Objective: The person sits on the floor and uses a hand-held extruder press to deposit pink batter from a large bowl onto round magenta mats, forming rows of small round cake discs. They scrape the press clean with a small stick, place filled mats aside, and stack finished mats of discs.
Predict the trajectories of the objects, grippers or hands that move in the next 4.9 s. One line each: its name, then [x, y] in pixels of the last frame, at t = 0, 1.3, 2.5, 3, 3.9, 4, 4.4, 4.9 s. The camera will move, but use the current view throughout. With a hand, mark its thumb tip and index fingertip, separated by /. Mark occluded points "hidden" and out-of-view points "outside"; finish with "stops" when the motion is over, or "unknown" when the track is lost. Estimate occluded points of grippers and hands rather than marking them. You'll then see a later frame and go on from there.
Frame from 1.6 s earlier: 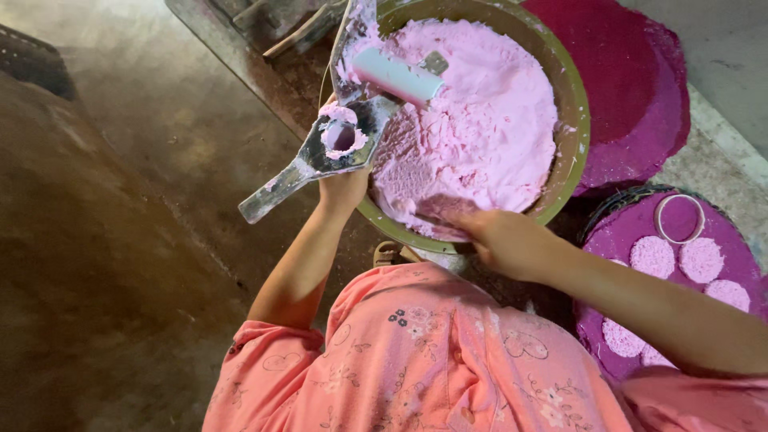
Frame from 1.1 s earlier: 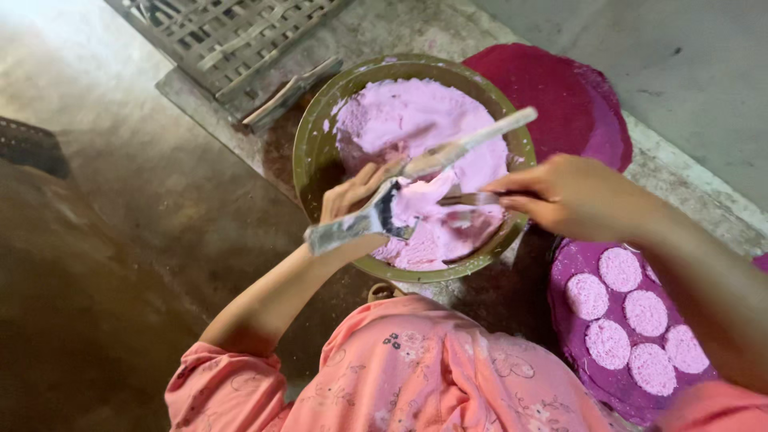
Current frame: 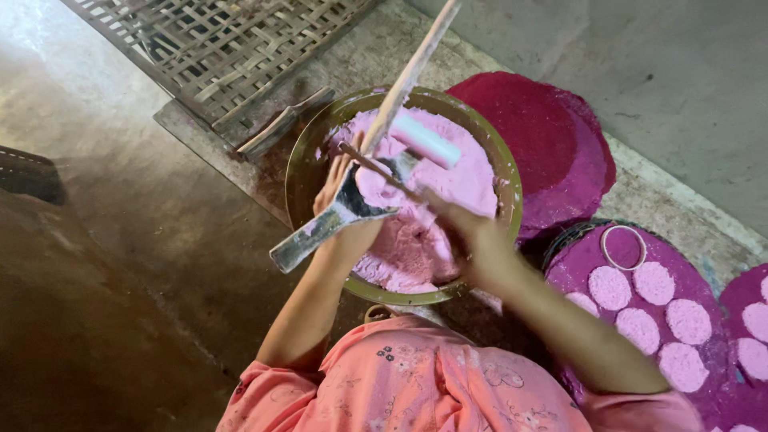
metal hand extruder press: [366, 180] [361, 201] [306, 144] [490, 303] [707, 394] [747, 412] [758, 395] [609, 364]
flat scraper stick: [382, 172] [432, 208] [363, 231] [370, 241] [383, 257] stops
round magenta mat with pink discs: [642, 314] [642, 314] [642, 314] [642, 314] [642, 314] [630, 334] [650, 325] [650, 325]
dark woven basket stand: [570, 240] [570, 240] [570, 240] [570, 240] [570, 240] [557, 222] [504, 282] [519, 315]
left hand: [379, 187]/[363, 150] [382, 216]/[380, 193] [329, 181]/[322, 158] [481, 320]/[485, 297] [605, 242]/[609, 223] [567, 229]/[560, 227] [494, 294]/[492, 268] [548, 237]/[611, 235]
right hand: [446, 250]/[426, 191] [503, 221]/[474, 197] [401, 236]/[383, 204] [584, 359]/[583, 300] outside/[660, 401] outside/[659, 404] outside/[673, 387] outside/[577, 404]

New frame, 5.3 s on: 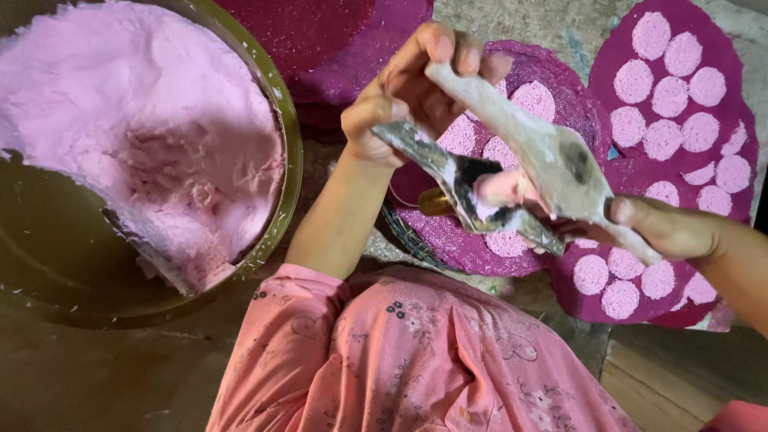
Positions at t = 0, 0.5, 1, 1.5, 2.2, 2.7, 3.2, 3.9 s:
metal hand extruder press: [528, 168] [457, 143] [471, 139] [451, 149] [455, 120] [570, 133] [593, 144] [598, 143]
white ring mould: [408, 187] [408, 187] [408, 187] [408, 187] [408, 187] [415, 168] stops
left hand: [396, 117]/[432, 69] [320, 63]/[347, 51] [368, 49]/[391, 46] [346, 52]/[372, 54] [332, 17]/[384, 11] [423, 200]/[395, 125] [429, 188]/[397, 123] [426, 192]/[401, 117]
right hand: [618, 203]/[553, 211] [529, 177]/[501, 190] [529, 174]/[515, 206] [503, 179]/[486, 220] [504, 168]/[476, 154] [583, 227]/[546, 161] [603, 230]/[556, 175] [600, 229]/[551, 176]

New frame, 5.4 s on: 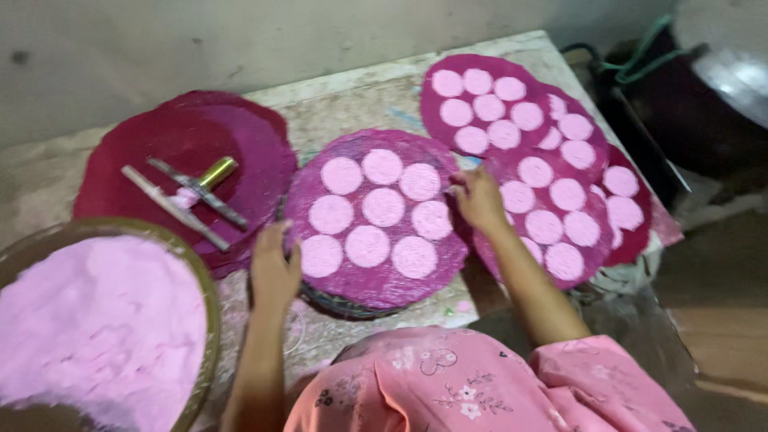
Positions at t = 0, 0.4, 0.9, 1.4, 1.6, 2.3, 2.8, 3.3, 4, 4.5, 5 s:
metal hand extruder press: [186, 199] [186, 199] [186, 199] [186, 199] [186, 199] [186, 199] [186, 199] [186, 199] [177, 168] [390, 133] [368, 209]
white ring mould: [286, 330] [286, 330] [286, 330] [286, 330] [286, 330] [286, 330] [286, 330] [286, 330] [295, 318] [344, 244] [333, 250]
round magenta mat with pink discs: [377, 216] [374, 216] [373, 209] [369, 208] [371, 207] [482, 130] [484, 118] stops
left hand: [296, 241]/[287, 220] [295, 218]/[277, 203] [285, 200]/[276, 201] [286, 198]/[275, 191] [285, 196]/[272, 196] [414, 112]/[408, 113] [408, 99]/[402, 85] [247, 312]/[233, 309] [287, 319]/[282, 318] [333, 232]/[318, 222] [237, 197]/[269, 195]
right hand: [447, 186]/[451, 172] [439, 193]/[451, 173] [430, 178]/[440, 167] [432, 170]/[439, 172] [433, 165]/[436, 166] [540, 70]/[542, 70] [540, 88]/[544, 74] [317, 180]/[308, 160] [163, 211]/[172, 184] [415, 185]/[400, 180] [403, 197]/[424, 227]

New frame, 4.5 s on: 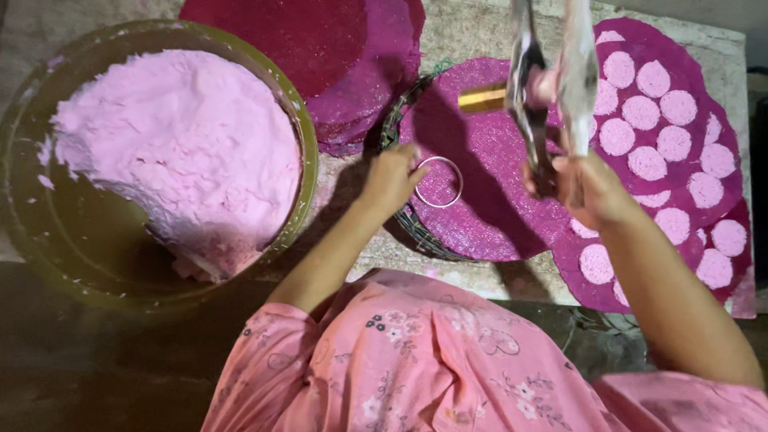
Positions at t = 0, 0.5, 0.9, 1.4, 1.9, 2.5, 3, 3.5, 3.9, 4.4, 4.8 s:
metal hand extruder press: [550, 86] [483, 158] [454, 158] [458, 141] [467, 142] [455, 137] [638, 174] [507, 213] [391, 321] [236, 215] [49, 203]
white ring mould: [438, 181] [438, 184] [438, 184] [438, 184] [438, 184] [438, 184] [435, 176] [446, 116] stops
left hand: [428, 164]/[418, 146] [368, 84]/[404, 98] [345, 99]/[374, 116] [358, 65]/[386, 91] [373, 76]/[396, 96] [372, 83]/[408, 98] [435, 205]/[423, 132] [499, 273]/[565, 198] [382, 314]/[422, 284] [183, 262]/[215, 261] [88, 216]/[82, 213]
right hand: [554, 157]/[531, 143] [533, 163]/[525, 201] [495, 169]/[508, 211] [493, 159]/[490, 159] [503, 157]/[508, 175] [500, 176]/[487, 174] [635, 232]/[588, 223] [554, 267]/[567, 234] [473, 326]/[472, 291] [347, 122]/[326, 132] [206, 237]/[195, 219]

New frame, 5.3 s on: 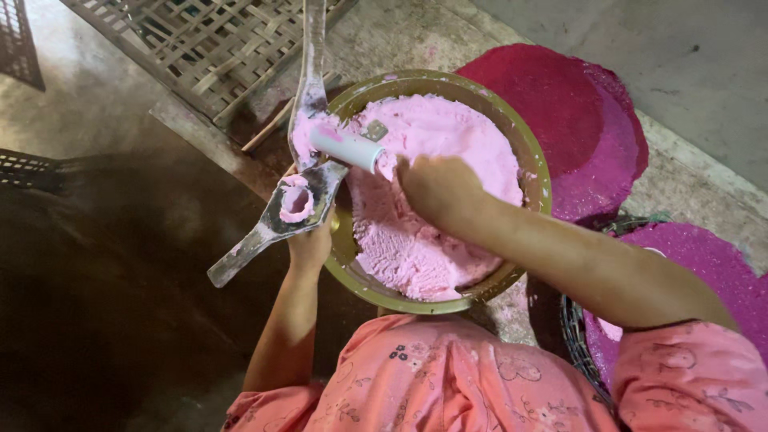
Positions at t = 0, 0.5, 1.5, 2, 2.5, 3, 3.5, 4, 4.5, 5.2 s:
metal hand extruder press: [302, 174] [304, 175] [407, 199] [402, 190] [402, 194] [405, 185] [403, 182] [416, 186] [380, 135] [343, 97]
flat scraper stick: hidden hidden [519, 213] [491, 214] [492, 213] [483, 178] [482, 209] [462, 207] [447, 208] [412, 250]
left hand: [329, 201]/[315, 179] [331, 201]/[317, 180] [421, 216]/[427, 178] [426, 207]/[426, 182] [412, 199]/[415, 162] [421, 190]/[413, 138] [423, 194]/[419, 160] [423, 196]/[428, 162] [396, 151]/[373, 104] [363, 142]/[363, 129]
right hand: [417, 182]/[412, 164] [388, 206]/[390, 199] [541, 222]/[524, 220] [591, 250]/[557, 230] [570, 252]/[554, 231] [600, 230]/[574, 204] [543, 230]/[517, 210] [485, 231]/[473, 204] [462, 238]/[453, 196] [460, 268]/[422, 230]

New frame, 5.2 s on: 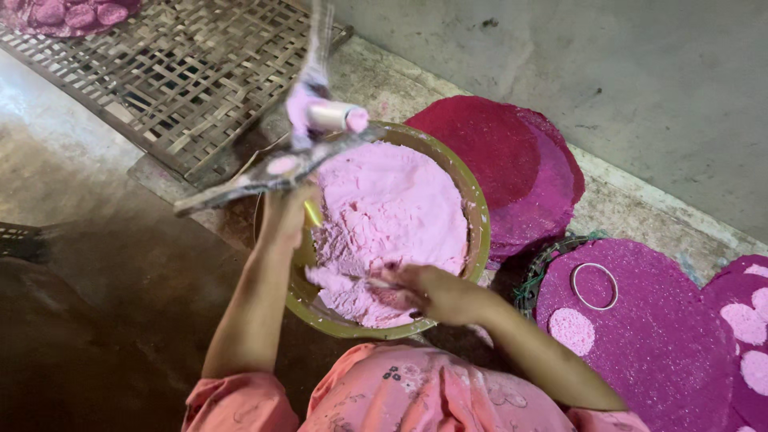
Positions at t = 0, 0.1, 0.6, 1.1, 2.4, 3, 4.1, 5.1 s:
metal hand extruder press: [298, 150] [332, 178] [397, 269] [410, 289] outside [628, 379] [620, 313] [608, 305]
white ring mould: [594, 286] [594, 286] [594, 286] [594, 286] [552, 304] [568, 330] stops
left hand: [319, 187]/[318, 176] [344, 227]/[350, 218] [397, 292]/[395, 269] [384, 314]/[394, 281] [529, 340]/[541, 316] [557, 295]/[636, 268] [547, 233]/[561, 236] [545, 220]/[560, 228]
right hand: [412, 295]/[373, 261] [424, 264]/[388, 214] [470, 283]/[462, 231] [483, 379]/[466, 276] outside/[718, 422] outside/[613, 431] [669, 348]/[656, 384] [646, 341]/[628, 364]

